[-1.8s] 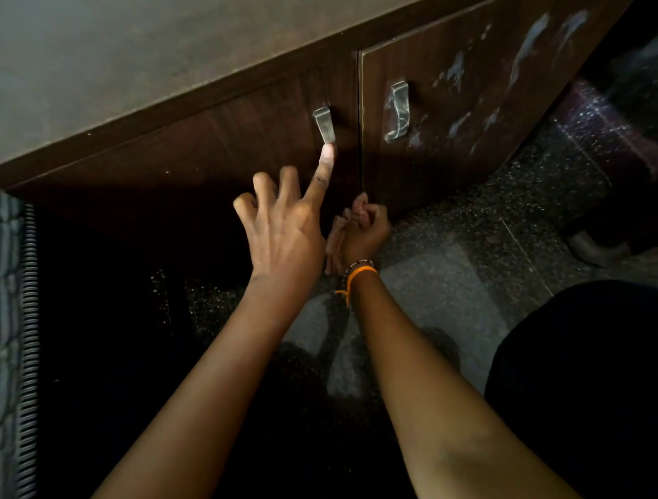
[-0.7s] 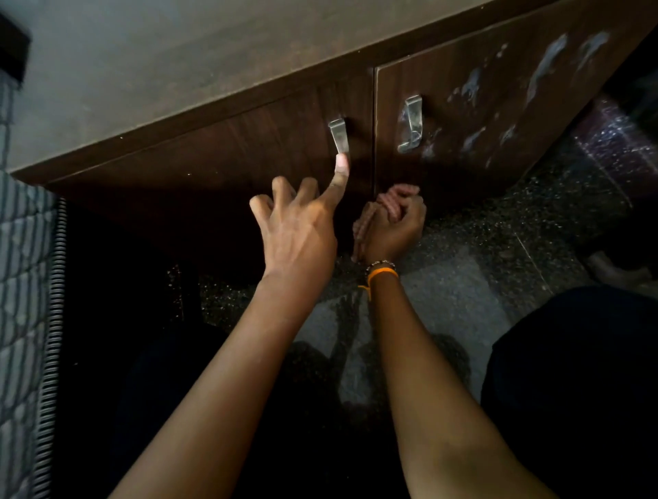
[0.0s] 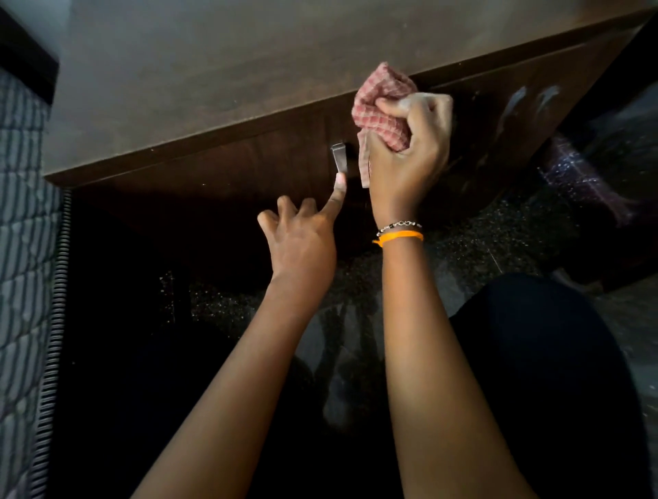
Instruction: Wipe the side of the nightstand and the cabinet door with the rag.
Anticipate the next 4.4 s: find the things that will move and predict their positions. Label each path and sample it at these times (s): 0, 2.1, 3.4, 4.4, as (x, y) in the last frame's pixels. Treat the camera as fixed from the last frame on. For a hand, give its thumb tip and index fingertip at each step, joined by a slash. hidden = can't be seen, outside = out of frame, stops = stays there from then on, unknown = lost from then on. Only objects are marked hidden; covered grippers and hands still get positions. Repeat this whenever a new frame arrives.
red checkered rag: (379, 111) (602, 30) (416, 177) (372, 185)
left hand: (311, 226)/(337, 166) (437, 148)/(466, 57) (363, 234)/(384, 161) (346, 189)/(341, 136)
right hand: (377, 134)/(383, 116) (566, 94)/(624, 33) (413, 197)/(412, 172) (362, 199)/(374, 187)

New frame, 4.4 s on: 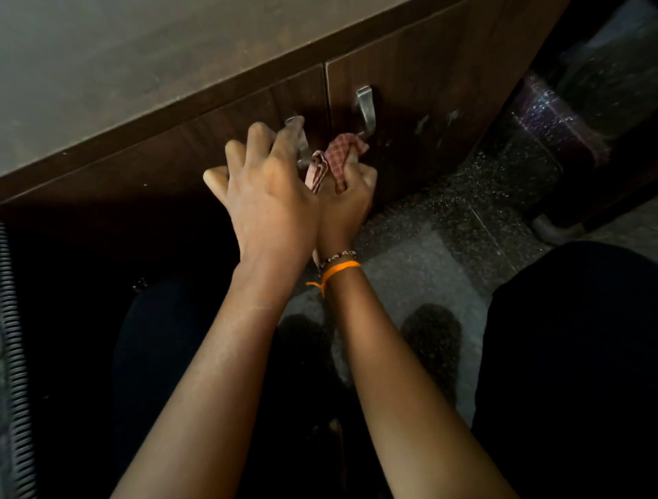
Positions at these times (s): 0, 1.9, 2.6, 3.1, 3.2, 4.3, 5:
red checkered rag: (338, 157) (340, 134) (385, 136) (374, 187) (377, 184) (415, 79) (395, 198)
left hand: (302, 170)/(292, 106) (279, 164)/(302, 121) (330, 171)/(355, 104) (381, 169)/(366, 102) (368, 170)/(364, 100) (343, 155)/(364, 107) (340, 179)/(355, 112)
right hand: (330, 175)/(342, 159) (337, 169)/(350, 120) (389, 162)/(377, 126) (358, 190)/(382, 180) (367, 185)/(386, 180) (396, 145)/(408, 105) (392, 212)/(409, 181)

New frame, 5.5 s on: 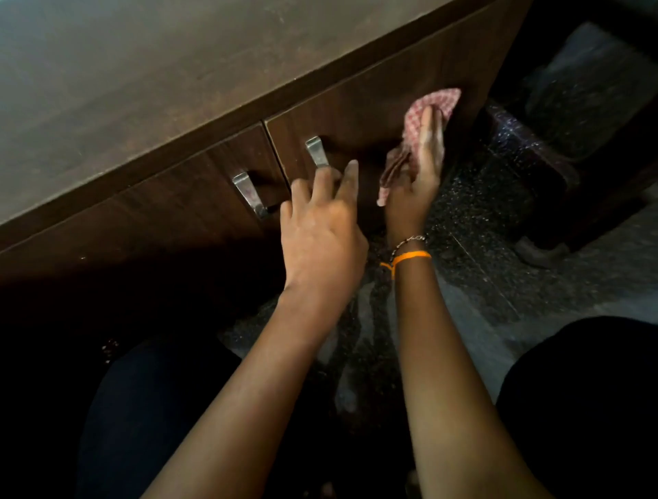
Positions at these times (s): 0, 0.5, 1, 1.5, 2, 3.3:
red checkered rag: (416, 129) (396, 212) (472, 124) (432, 170) (378, 236) (368, 236)
left hand: (334, 217)/(344, 163) (348, 209)/(353, 168) (369, 197)/(361, 164) (331, 204)/(341, 174) (287, 214)/(320, 164) (320, 234)/(317, 173)
right hand: (398, 170)/(423, 125) (401, 217)/(417, 188) (465, 131)/(481, 107) (440, 169)/(453, 161) (391, 222)/(383, 207) (372, 232)/(380, 210)

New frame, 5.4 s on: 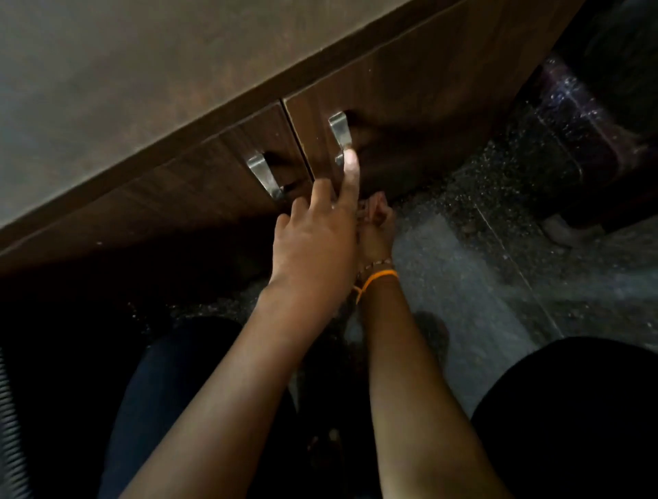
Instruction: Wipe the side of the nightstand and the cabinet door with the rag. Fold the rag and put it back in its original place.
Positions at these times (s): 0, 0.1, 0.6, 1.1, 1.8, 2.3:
red checkered rag: (374, 208) (375, 193) (495, 133) hidden hidden hidden
left hand: (340, 225)/(346, 141) (334, 230)/(351, 145) (395, 137)/(364, 151) unknown
right hand: (359, 219)/(370, 203) (367, 212)/(383, 185) (583, 91)/(485, 107) unknown

